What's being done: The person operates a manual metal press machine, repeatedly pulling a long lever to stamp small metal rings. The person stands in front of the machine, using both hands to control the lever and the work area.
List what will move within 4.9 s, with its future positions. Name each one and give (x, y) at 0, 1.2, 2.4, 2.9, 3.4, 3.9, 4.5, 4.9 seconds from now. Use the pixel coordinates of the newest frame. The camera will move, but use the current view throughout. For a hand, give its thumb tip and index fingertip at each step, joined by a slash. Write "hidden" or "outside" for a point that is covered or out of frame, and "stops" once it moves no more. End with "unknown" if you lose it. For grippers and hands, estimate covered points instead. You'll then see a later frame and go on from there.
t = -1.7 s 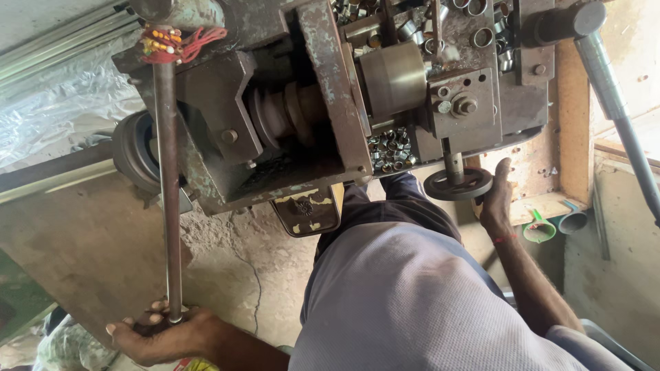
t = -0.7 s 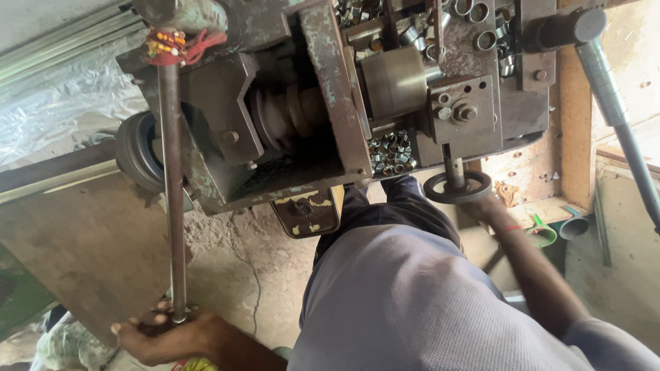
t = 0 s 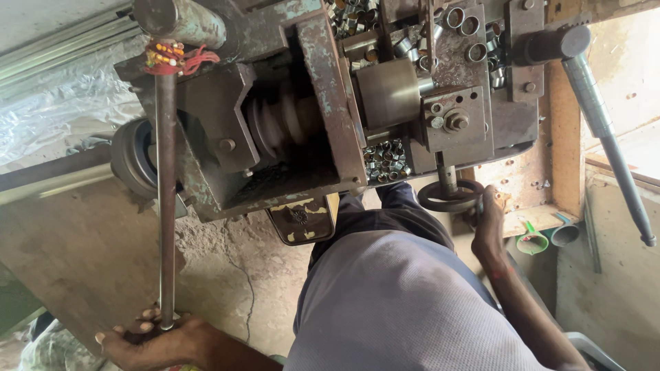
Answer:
long steel lever with red thread: (167, 191) (159, 198) (165, 193) (162, 195) (161, 195) (173, 192) (181, 194) (182, 196)
left hand: (103, 341)/(119, 330) (131, 317)/(113, 318) (100, 335)/(117, 324) (95, 341)/(112, 333) (136, 336)/(103, 342) (149, 325)/(124, 339) (169, 313)/(139, 332) (171, 333)/(154, 339)
right hand: (489, 187)/(459, 193) (433, 217)/(430, 222) (506, 176)/(463, 183) (501, 176)/(461, 185) (470, 202)/(464, 193) (443, 197)/(437, 192) (435, 207)/(425, 194) (413, 205)/(411, 195)

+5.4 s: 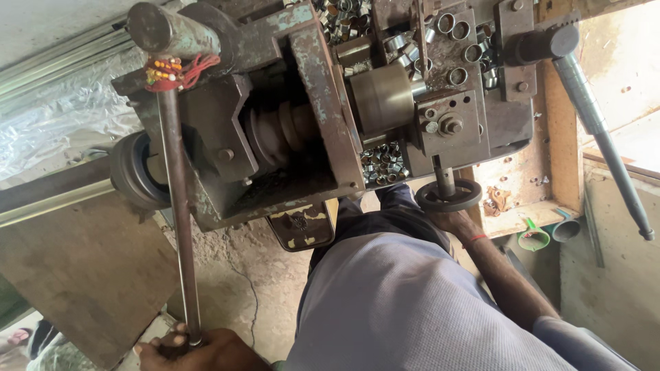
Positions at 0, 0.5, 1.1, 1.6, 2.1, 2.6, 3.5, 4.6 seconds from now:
long steel lever with red thread: (180, 206) (167, 207) (172, 207) (170, 206) (165, 207) (164, 214) (180, 211) (174, 208)
left hand: (173, 337)/(146, 352) (149, 336)/(117, 351) (150, 339)/(115, 353) (109, 356)/(122, 344) (109, 359)/(121, 351) (140, 350)/(116, 356) (170, 341)/(144, 360) (118, 358)/(135, 346)
right hand: (420, 204)/(418, 199) (468, 211)/(462, 207) (503, 180)/(467, 186) (507, 174)/(463, 182) (496, 176)/(458, 184) (464, 204)/(452, 202) (426, 209)/(423, 203) (510, 176)/(469, 188)

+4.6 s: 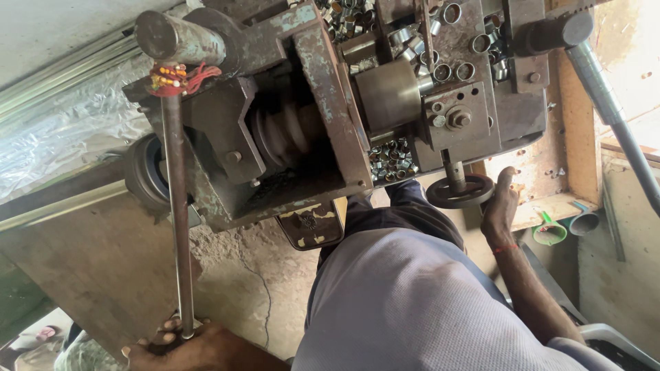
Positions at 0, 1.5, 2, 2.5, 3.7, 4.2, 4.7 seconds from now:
left hand: (128, 352)/(143, 341) (176, 330)/(147, 346) unknown
right hand: (514, 169)/(473, 181) (431, 205)/(431, 196) (426, 204)/(421, 193) (423, 203)/(416, 192) (425, 203)/(423, 192) (418, 209)/(420, 216) (449, 194)/(445, 185)

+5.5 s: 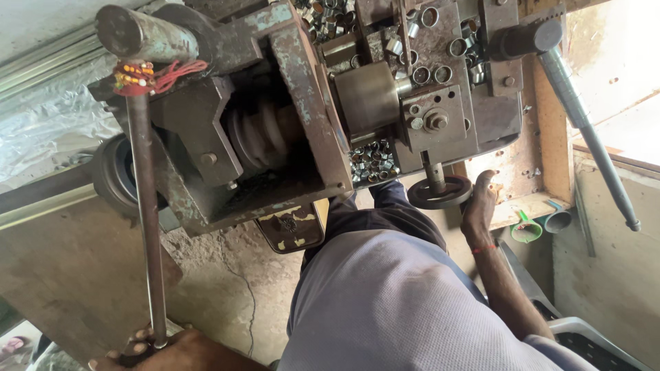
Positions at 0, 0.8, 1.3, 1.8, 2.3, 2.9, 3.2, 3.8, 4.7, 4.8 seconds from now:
left hand: (120, 352)/(89, 361) (110, 366)/(101, 362) (150, 348)/(117, 365) (106, 363)/(94, 362) (132, 358)/(94, 369) (124, 356)/(93, 361) (106, 357)/(109, 349) unknown
right hand: (494, 173)/(460, 194) (422, 202)/(422, 197) (429, 198)/(423, 188) (453, 205)/(443, 198) (482, 182)/(451, 184) (490, 172)/(449, 182) (443, 196)/(433, 198) (427, 195)/(425, 186) (475, 183)/(448, 187) (486, 174)/(449, 182)

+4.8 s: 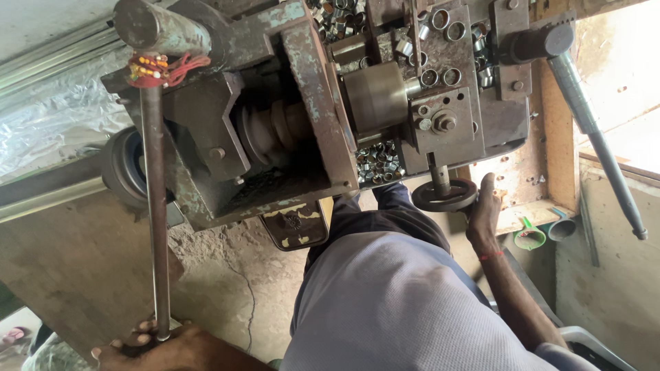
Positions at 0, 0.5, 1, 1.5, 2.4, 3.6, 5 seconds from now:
left hand: (95, 348)/(116, 341) (96, 349)/(115, 343) (126, 351)/(112, 350) (148, 333)/(117, 346) (94, 348)/(114, 342) unknown
right hand: (495, 175)/(457, 182) (497, 169)/(456, 178) (435, 196)/(435, 192) (445, 195)/(441, 185) (488, 185)/(458, 186) (426, 194)/(427, 197) (435, 199)/(431, 194)

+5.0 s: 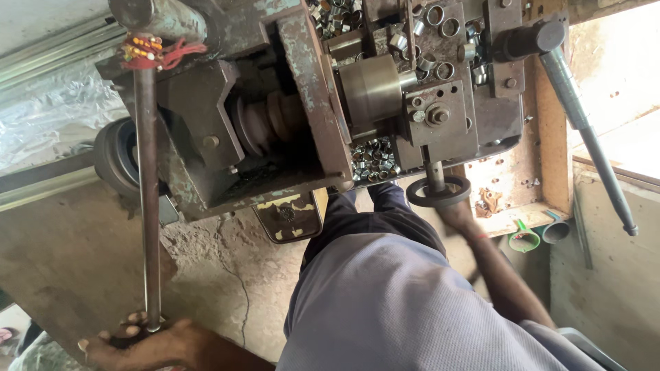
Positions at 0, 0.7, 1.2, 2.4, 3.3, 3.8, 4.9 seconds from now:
long steel lever with red thread: (150, 190) (171, 196) (173, 192) (144, 205) (92, 266) (126, 240) (153, 223)
black handwheel: (437, 191) (436, 195) (435, 196) (418, 207) (405, 267) stops
left hand: (83, 345)/(102, 336) (167, 323)/(143, 339) (175, 325)/(153, 340) (132, 343)/(155, 328) outside (136, 368)/(150, 353) (146, 366)/(164, 349)
right hand: (430, 199)/(426, 194) (430, 194)/(426, 193) (440, 209)/(433, 214) (416, 193)/(417, 186) (416, 149)/(425, 146) (432, 138)/(450, 129) (485, 176)/(479, 167)

